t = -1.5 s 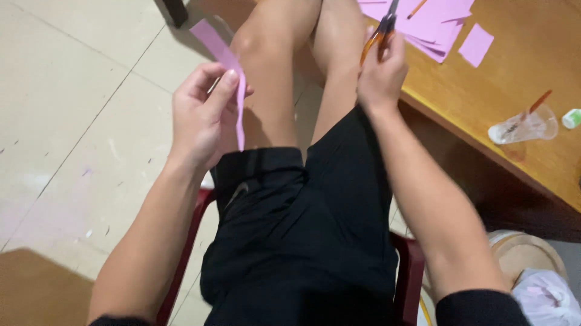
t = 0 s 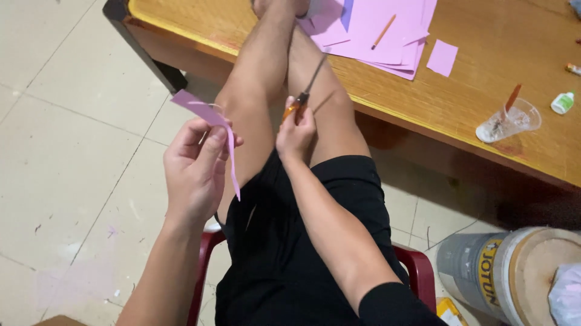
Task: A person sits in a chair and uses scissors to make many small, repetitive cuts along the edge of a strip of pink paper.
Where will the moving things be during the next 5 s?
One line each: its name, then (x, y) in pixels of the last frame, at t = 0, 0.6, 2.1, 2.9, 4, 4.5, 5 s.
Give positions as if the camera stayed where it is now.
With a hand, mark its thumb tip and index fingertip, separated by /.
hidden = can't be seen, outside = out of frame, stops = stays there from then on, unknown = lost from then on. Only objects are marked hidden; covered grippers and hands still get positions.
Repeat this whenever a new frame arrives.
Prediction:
orange-handled scissors: (302, 99) (359, 131) (413, 201) (378, 216) (374, 211) (359, 238) (354, 252)
pink paper strip: (224, 134) (273, 190) (346, 225) (371, 253) (339, 206) (325, 222) (334, 226)
left hand: (221, 129)/(223, 123) (274, 181)/(276, 179) (348, 217)/(349, 217) (379, 241)/(381, 240) (334, 197)/(332, 198) (324, 202)/(324, 213) (328, 212)/(328, 222)
right hand: (290, 100)/(286, 116) (348, 144)/(360, 141) (407, 221)/(383, 208) (369, 245)/(369, 255) (369, 238)/(353, 205) (353, 263)/(337, 238) (344, 282)/(340, 272)

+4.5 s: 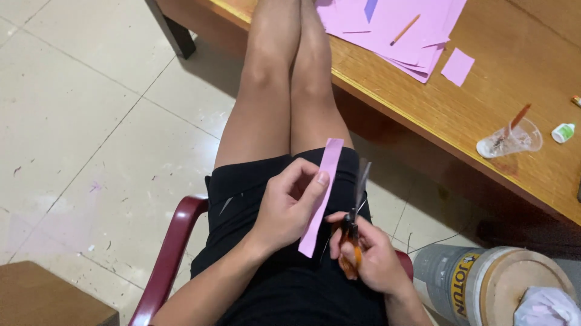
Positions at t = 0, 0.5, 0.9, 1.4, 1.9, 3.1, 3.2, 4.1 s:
orange-handled scissors: (351, 222) (345, 232) (368, 243) (352, 234) (351, 238) (374, 250) (366, 254) (361, 255)
pink paper strip: (322, 197) (332, 201) (336, 184) (339, 164) (348, 169) stops
left hand: (325, 176)/(322, 188) (328, 186)/(326, 197) (328, 178)/(331, 175) (336, 182)/(343, 191) (341, 189)/(340, 201) (344, 191)/(344, 199) stops
right hand: (341, 244)/(328, 220) (331, 259)/(326, 251) (350, 268)/(341, 235) (336, 261)/(330, 228) (339, 265)/(333, 230) (358, 276)/(348, 246) (353, 283)/(342, 256) (352, 280)/(340, 252)

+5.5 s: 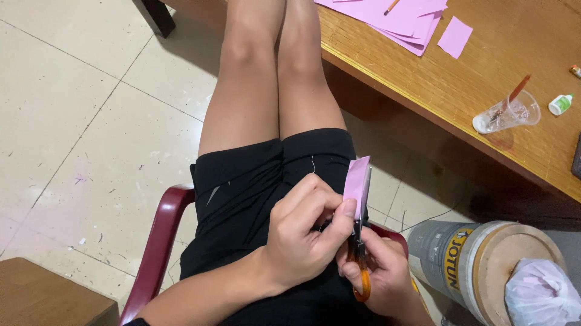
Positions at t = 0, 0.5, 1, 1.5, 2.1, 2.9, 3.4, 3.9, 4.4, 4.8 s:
orange-handled scissors: (359, 239) (357, 243) (355, 244) (350, 242) (349, 247) stops
left hand: (350, 201)/(344, 216) (350, 205)/(339, 219) (349, 207)/(339, 222) (349, 198)/(342, 207) (343, 190)/(328, 217) (341, 193)/(332, 217) stops
right hand: (342, 264)/(340, 255) (342, 269)/(337, 252) (338, 265)/(337, 246) (334, 261)/(334, 246) (329, 262)/(330, 252) (332, 268)/(332, 269) (332, 269)/(332, 266) (334, 267)/(338, 261) (330, 263)/(342, 262) (332, 265)/(343, 267)

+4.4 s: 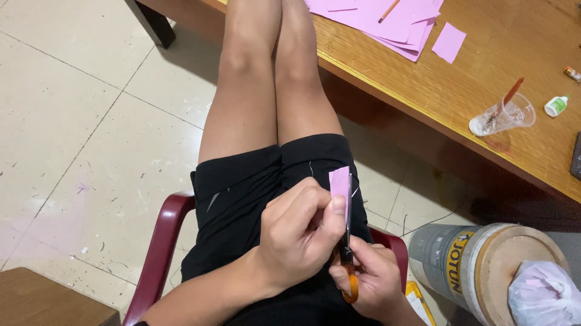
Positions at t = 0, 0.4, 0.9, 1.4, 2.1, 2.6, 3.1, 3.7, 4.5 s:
orange-handled scissors: (348, 248) (348, 249) (350, 249) (353, 249) (356, 249) (357, 250) (357, 247) (400, 197) (451, 195)
pink paper strip: (340, 185) (339, 186) (343, 190) (348, 193) (351, 198) (352, 199) (353, 197) (368, 227) (442, 187)
left hand: (337, 198)/(326, 221) (337, 198)/(326, 221) (342, 202)/(329, 225) (346, 206)/(334, 226) (348, 213)/(337, 230) (349, 214)/(336, 230) (350, 211)/(339, 227) (349, 180)/(342, 194) (307, 191)/(308, 166)
right hand: (328, 265)/(340, 265) (330, 267)/(341, 270) (334, 269)/(337, 269) (338, 272)/(339, 269) (339, 273)/(343, 274) (338, 273)/(342, 271) (335, 268)/(343, 271) (376, 210)/(376, 194) (409, 197)/(423, 189)

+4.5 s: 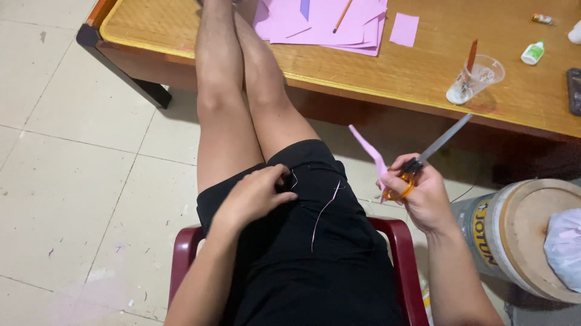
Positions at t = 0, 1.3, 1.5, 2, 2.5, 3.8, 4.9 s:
orange-handled scissors: (414, 166) (396, 181) (379, 179) (395, 168) (387, 172) (366, 209) (348, 215)
pink paper strip: (374, 158) (318, 222) stops
thin pink paper sliver: (294, 179) (355, 192) (344, 195) (329, 184) (349, 187) (321, 167) (312, 173)
left hand: (289, 196)/(287, 174) (345, 196)/(347, 208) (347, 203)/(344, 217) (331, 194)/(336, 206) (348, 193)/(348, 188) (317, 171)/(316, 177) (313, 179)/(307, 183)
right hand: (378, 177)/(390, 167) (367, 197)/(374, 177) (345, 198)/(355, 179) (359, 177)/(374, 164) (349, 181)/(364, 168) (361, 219)/(354, 232) (341, 234)/(349, 248)

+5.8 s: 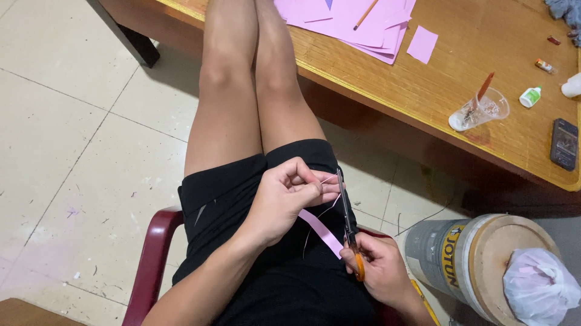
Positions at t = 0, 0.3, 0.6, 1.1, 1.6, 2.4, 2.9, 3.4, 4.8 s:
orange-handled scissors: (350, 226) (348, 226) (347, 230) (344, 229) (344, 232) (343, 230) (341, 232) (344, 235) (343, 237)
right hand: (340, 249)/(352, 265) (339, 247)/(353, 265) (337, 252)/(346, 265) (337, 249)/(350, 264) (335, 253)/(345, 266) (333, 252)/(349, 267) (332, 255)/(347, 268) (334, 257)/(343, 268) (335, 259)/(344, 270)

